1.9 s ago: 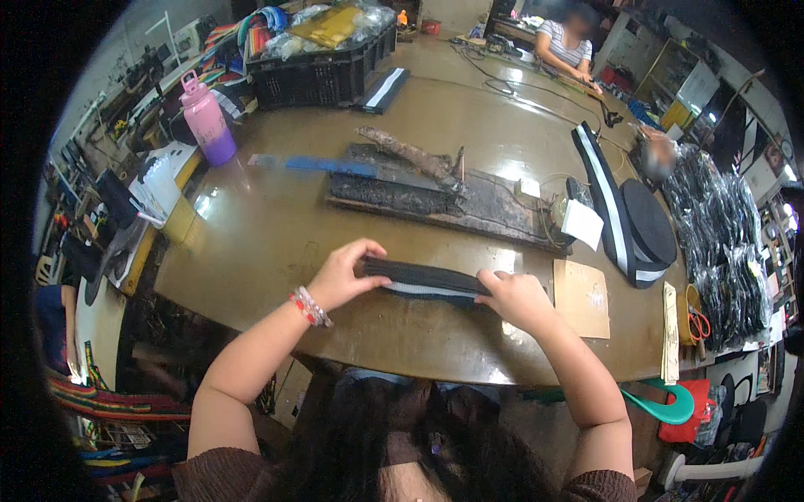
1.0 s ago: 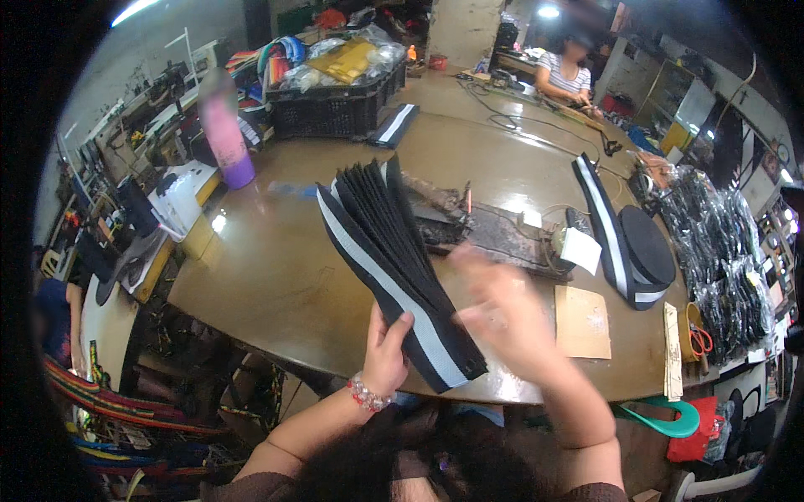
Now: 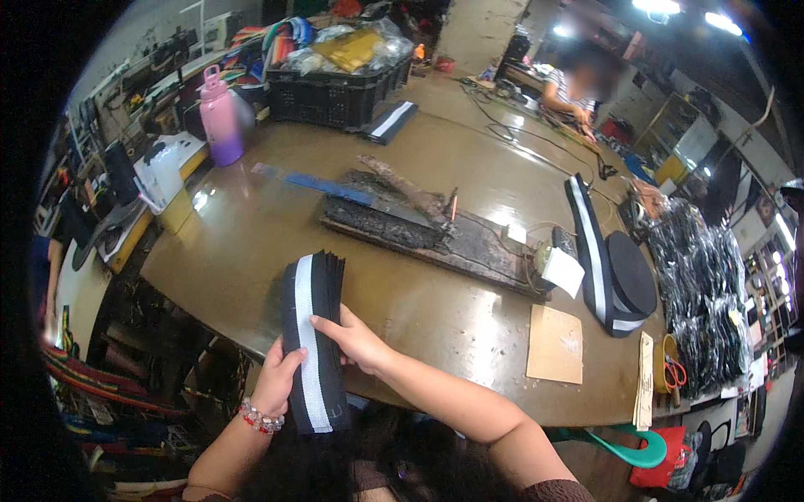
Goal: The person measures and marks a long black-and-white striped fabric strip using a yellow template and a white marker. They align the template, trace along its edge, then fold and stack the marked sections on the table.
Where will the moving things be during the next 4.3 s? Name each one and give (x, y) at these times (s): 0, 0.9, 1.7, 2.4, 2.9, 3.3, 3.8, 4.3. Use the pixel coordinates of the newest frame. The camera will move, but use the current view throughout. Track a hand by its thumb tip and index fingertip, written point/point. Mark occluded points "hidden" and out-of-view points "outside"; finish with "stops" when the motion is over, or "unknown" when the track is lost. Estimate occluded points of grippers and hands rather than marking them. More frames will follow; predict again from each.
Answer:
stack of cut black-and-white strips: (314, 341) (406, 90) (407, 106) (416, 90) (401, 135) (416, 319) (414, 319) (388, 333)
left hand: (301, 351)/(301, 332) (400, 88)/(402, 69) (398, 101)/(401, 87) (412, 75)/(416, 61) (318, 147)/(349, 118) (366, 321)/(404, 318) (384, 325)/(397, 299) (398, 156)/(395, 153)
right hand: (314, 316)/(317, 317) (326, 342)/(315, 334) (336, 340)/(320, 327) (334, 346)/(319, 331) (366, 292)/(356, 245) (496, 328)/(493, 300) (444, 340)/(452, 321) (440, 349)/(439, 337)

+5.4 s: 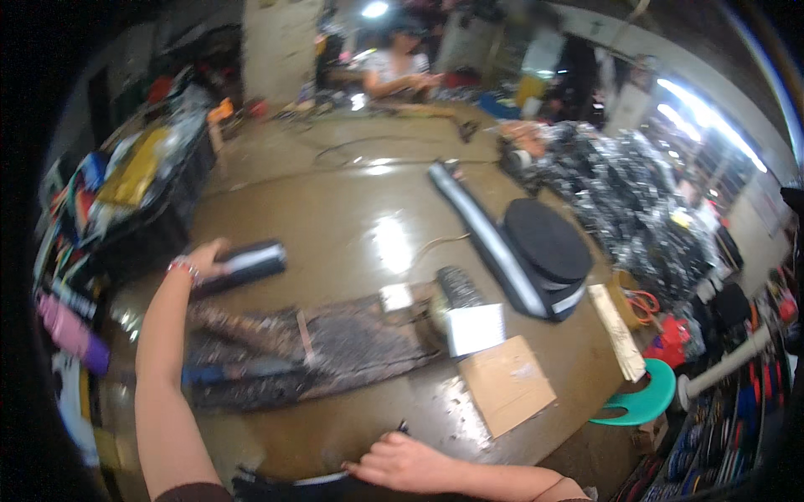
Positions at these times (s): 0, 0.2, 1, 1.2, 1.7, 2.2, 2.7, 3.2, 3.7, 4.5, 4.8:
stack of cut black-and-white strips: (320, 483) (402, 430) outside outside (333, 487) (315, 470) (227, 181) (219, 237) (212, 214) (209, 223) (209, 223)
thinner stack of cut black-and-white strips: (239, 265) (240, 275) (324, 455) (340, 483) hidden hidden hidden hidden hidden hidden hidden
left hand: (225, 269)/(224, 250) (231, 285)/(226, 267) (300, 463)/(307, 438) (339, 486)/(343, 458) (309, 501)/(295, 474) (247, 467)/(259, 453) (213, 212)/(200, 216) (220, 257)/(208, 229) (213, 260)/(223, 237) unknown
right hand: (377, 477)/(351, 464) (377, 480)/(352, 467) outside/(365, 487) (379, 498)/(379, 482) (383, 487)/(363, 459) (403, 473)/(383, 447) (441, 391)/(441, 386) (428, 399)/(428, 391) (420, 402)/(420, 394) (435, 487)/(440, 483) (431, 483)/(439, 481)

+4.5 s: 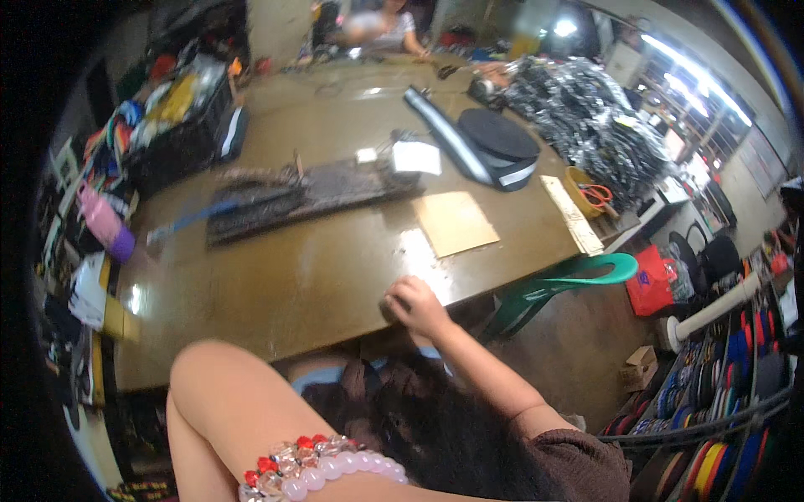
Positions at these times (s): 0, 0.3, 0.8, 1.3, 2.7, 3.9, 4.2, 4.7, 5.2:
long black-and-white fabric strip: (450, 138) (450, 138) (450, 138) (450, 138) (446, 140) (406, 260) (384, 261) (363, 279) (359, 251)
right hand: (388, 298)/(392, 294) (386, 297)/(392, 294) (433, 269)/(432, 264) (454, 260)/(454, 258) (468, 169)/(487, 160) (347, 298)/(326, 277) (333, 296)/(312, 262) (457, 136)/(480, 135) (479, 180)/(487, 176)

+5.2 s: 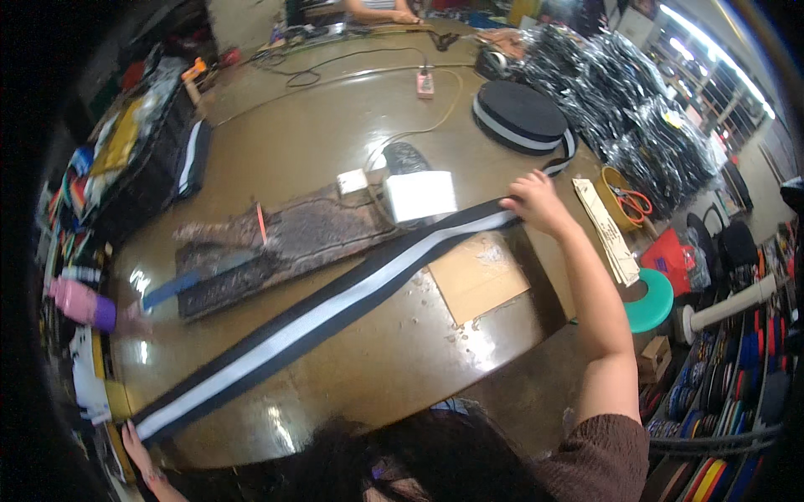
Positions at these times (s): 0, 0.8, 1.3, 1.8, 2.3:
long black-and-white fabric strip: (358, 291) (338, 314) (314, 326) stops
white marking pencil: hidden hidden (101, 420) (102, 407) (102, 382)
left hand: (129, 424)/(126, 422) (170, 384)/(168, 387) (121, 411)/(121, 412) (92, 405)/(89, 404) (74, 401)/(70, 391)
right hand: (504, 201)/(512, 193) (457, 228)/(462, 218) (310, 369)/(297, 357) (311, 365)/(298, 355) (308, 372)/(298, 359)

